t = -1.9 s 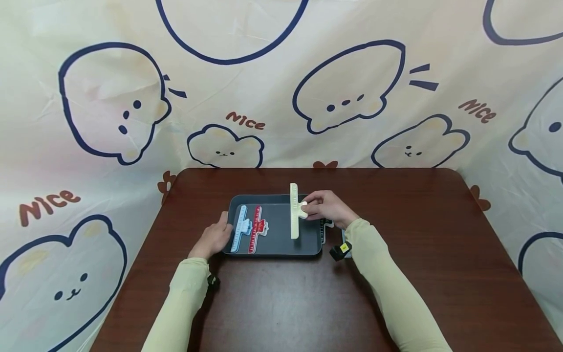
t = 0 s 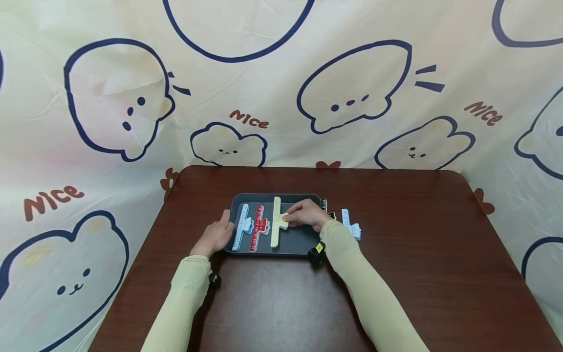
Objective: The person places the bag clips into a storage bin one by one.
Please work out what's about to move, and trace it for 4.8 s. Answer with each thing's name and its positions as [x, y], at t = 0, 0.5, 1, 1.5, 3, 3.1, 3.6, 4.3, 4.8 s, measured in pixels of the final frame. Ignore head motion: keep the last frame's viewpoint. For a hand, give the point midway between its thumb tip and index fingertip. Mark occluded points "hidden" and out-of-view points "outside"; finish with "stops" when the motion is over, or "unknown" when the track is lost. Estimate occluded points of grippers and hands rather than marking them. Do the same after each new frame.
right hand: [278, 217] [278, 220] [277, 222] [278, 222] [345, 206] [349, 210] [348, 228] [351, 230] [354, 229]

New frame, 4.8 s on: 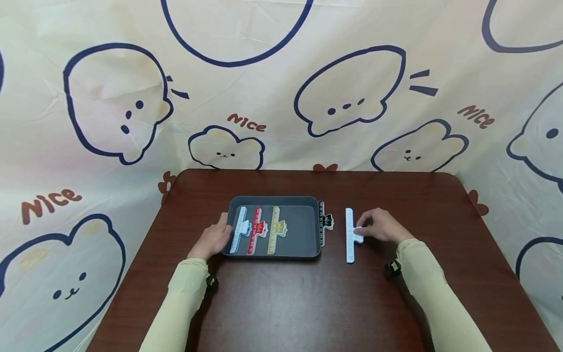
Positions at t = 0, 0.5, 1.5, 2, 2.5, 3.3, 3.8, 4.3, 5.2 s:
light blue bag clip: [352, 235] [350, 223] [336, 220] [320, 221] [305, 222] [293, 226] [294, 227] stops
right hand: [351, 231] [349, 221] [336, 215] [319, 215] [304, 216] [291, 219] [291, 222] stops

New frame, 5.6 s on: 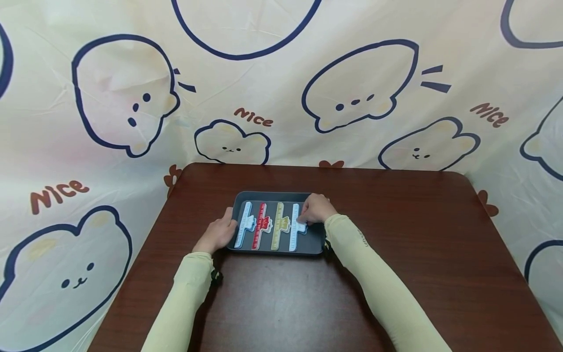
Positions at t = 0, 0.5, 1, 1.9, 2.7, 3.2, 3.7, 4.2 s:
clear bag clip with white markings: [329, 224] [329, 224] [329, 224] [332, 220] [339, 209] [329, 213] [318, 220] [312, 224]
right hand: [294, 221] [302, 207] [329, 206] [330, 215] [339, 206] [331, 210] [320, 215] [314, 219]

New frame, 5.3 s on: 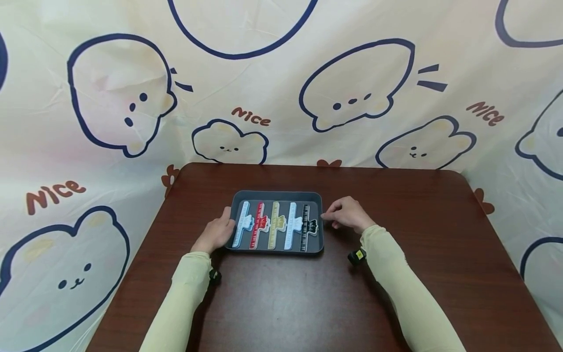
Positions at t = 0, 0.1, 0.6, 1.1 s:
right hand: [318, 217] [319, 217] [322, 216] [335, 202]

